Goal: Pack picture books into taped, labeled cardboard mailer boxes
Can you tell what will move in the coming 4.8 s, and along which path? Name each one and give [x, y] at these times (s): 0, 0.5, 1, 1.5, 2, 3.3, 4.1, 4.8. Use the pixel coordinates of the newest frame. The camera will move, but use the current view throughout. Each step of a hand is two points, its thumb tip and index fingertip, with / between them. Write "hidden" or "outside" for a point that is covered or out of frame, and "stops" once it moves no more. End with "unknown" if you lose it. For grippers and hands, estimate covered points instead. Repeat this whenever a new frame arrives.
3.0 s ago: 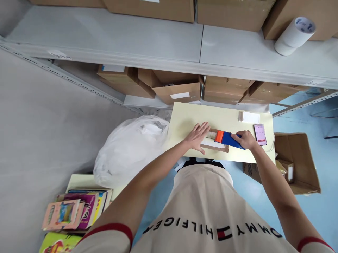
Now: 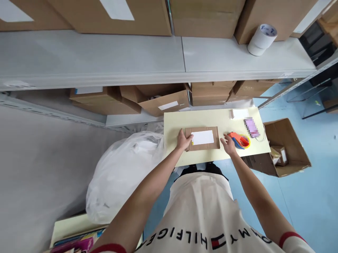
blue and orange tape dispenser: [239, 141] [238, 139] [240, 135] [237, 141] [235, 149] [220, 156] [222, 137] [222, 169]
left hand: [192, 135]/[186, 128] [215, 150]/[217, 132] [226, 133]/[221, 126] [236, 134]/[234, 133] [227, 137]/[225, 134] [206, 143]/[207, 140] [214, 131]/[215, 125] [213, 131]/[211, 124]
right hand: [222, 138]/[223, 135] [233, 144]/[236, 143] [243, 135]/[241, 140] [242, 142]/[236, 147] [238, 147]/[230, 155] [221, 152]/[214, 157] [223, 139]/[221, 132] [225, 177]/[223, 162]

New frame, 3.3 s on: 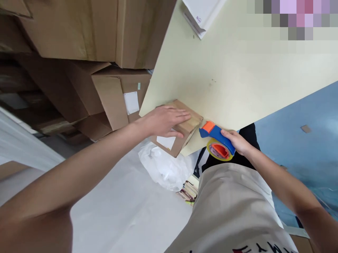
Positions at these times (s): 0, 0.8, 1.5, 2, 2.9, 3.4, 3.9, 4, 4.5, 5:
small cardboard mailer box: [175, 129] [177, 129] [183, 130] [172, 131] [175, 130] [175, 123] [179, 125] [177, 126] [167, 130] [169, 131]
blue and orange tape dispenser: [218, 141] [204, 108] [234, 150] [209, 111] [223, 131] [210, 104] [231, 133] [222, 121] [207, 110] [235, 143]
left hand: [184, 135]/[191, 120] [182, 108]/[178, 88] [178, 109]/[171, 92] [193, 120]/[180, 93] [177, 111]/[154, 94] [178, 103]/[167, 81] [166, 110]/[142, 96] [167, 116]/[140, 104] [186, 114]/[166, 93] [186, 116]/[166, 94]
right hand: [220, 129]/[215, 138] [205, 112]/[204, 89] [242, 159]/[235, 133] [214, 115]/[203, 92] [229, 138]/[223, 112] [220, 116]/[206, 88] [237, 142]/[227, 116] [227, 129]/[217, 105] [215, 117]/[201, 95] [238, 140]/[222, 133]

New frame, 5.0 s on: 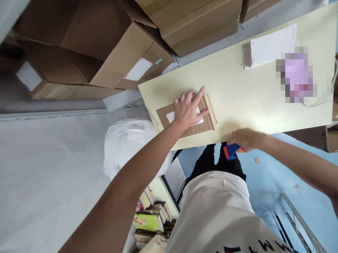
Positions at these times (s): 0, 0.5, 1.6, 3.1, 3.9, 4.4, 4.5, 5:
small cardboard mailer box: [186, 118] [179, 128] [136, 190] [188, 118] [195, 121] stops
blue and orange tape dispenser: [233, 149] [242, 134] hidden hidden hidden hidden hidden hidden
white adhesive label: [273, 45] [273, 45] [273, 45] [273, 45] [273, 45] [273, 45] [273, 45] [264, 44]
left hand: [209, 113]/[202, 89] [196, 130]/[185, 98] unknown
right hand: [235, 147]/[223, 138] [249, 150]/[248, 118] unknown

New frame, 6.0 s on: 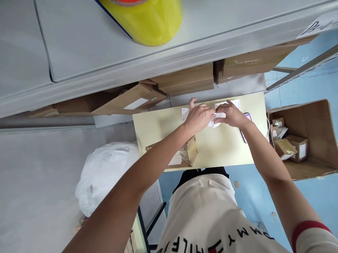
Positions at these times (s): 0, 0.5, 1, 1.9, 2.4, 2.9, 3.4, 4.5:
white adhesive label: [207, 117] [206, 121] [208, 121] [197, 119] [174, 173] [113, 236] [97, 252] [137, 187]
left hand: [215, 114]/[216, 117] [214, 112]/[214, 117] [216, 111]/[214, 117] [203, 106]/[202, 103] [165, 176]/[166, 164] [109, 248]/[130, 218] outside/[118, 230] [102, 192]/[103, 192]
right hand: [211, 119]/[214, 118] [214, 114]/[216, 118] [216, 114]/[217, 118] [216, 121]/[217, 100] [188, 170]/[192, 156] [138, 225]/[130, 221] [120, 242]/[109, 240] [145, 185]/[156, 183]

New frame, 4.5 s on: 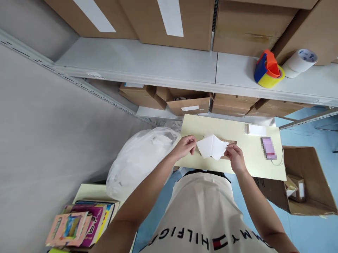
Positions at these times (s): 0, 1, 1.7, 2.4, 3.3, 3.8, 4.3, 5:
white adhesive label: [219, 148] [231, 142] [221, 152] [220, 152] [218, 148] [219, 148] [218, 148] [222, 150]
white label backing paper: [204, 146] [189, 114] stops
left hand: [199, 144]/[195, 145] [181, 106]/[176, 101] [212, 154]/[207, 154] [210, 149]/[209, 152] [208, 146]/[205, 141] [212, 158]/[216, 147] [209, 164]/[214, 153] [213, 147]/[210, 147]
right hand: [226, 147]/[228, 150] [234, 143]/[234, 147] [233, 164]/[234, 157] [231, 153]/[229, 154] [227, 151]/[225, 150] [222, 159]/[224, 146] [222, 164]/[222, 154] [231, 152]/[238, 145]

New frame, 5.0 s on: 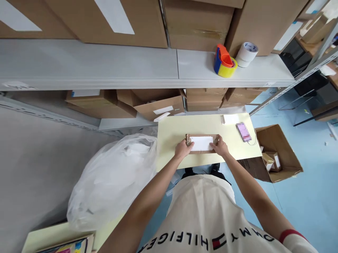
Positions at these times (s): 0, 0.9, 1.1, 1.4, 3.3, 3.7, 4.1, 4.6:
small cardboard mailer box: [202, 143] [330, 148] [330, 148] hidden hidden hidden hidden hidden
white adhesive label: [202, 143] [301, 156] hidden hidden hidden hidden hidden hidden
small pink picture book: hidden hidden hidden hidden outside outside [118, 198] [193, 154]
left hand: [192, 143]/[189, 144] [284, 155]/[279, 145] [264, 148]/[259, 141] [232, 143]/[226, 138] outside outside [122, 215]/[118, 201] [187, 165]/[183, 155]
right hand: [211, 143]/[216, 135] [293, 172]/[304, 173] [284, 162]/[293, 161] [255, 143]/[255, 136] outside outside [141, 194]/[141, 185] [202, 140]/[200, 138]

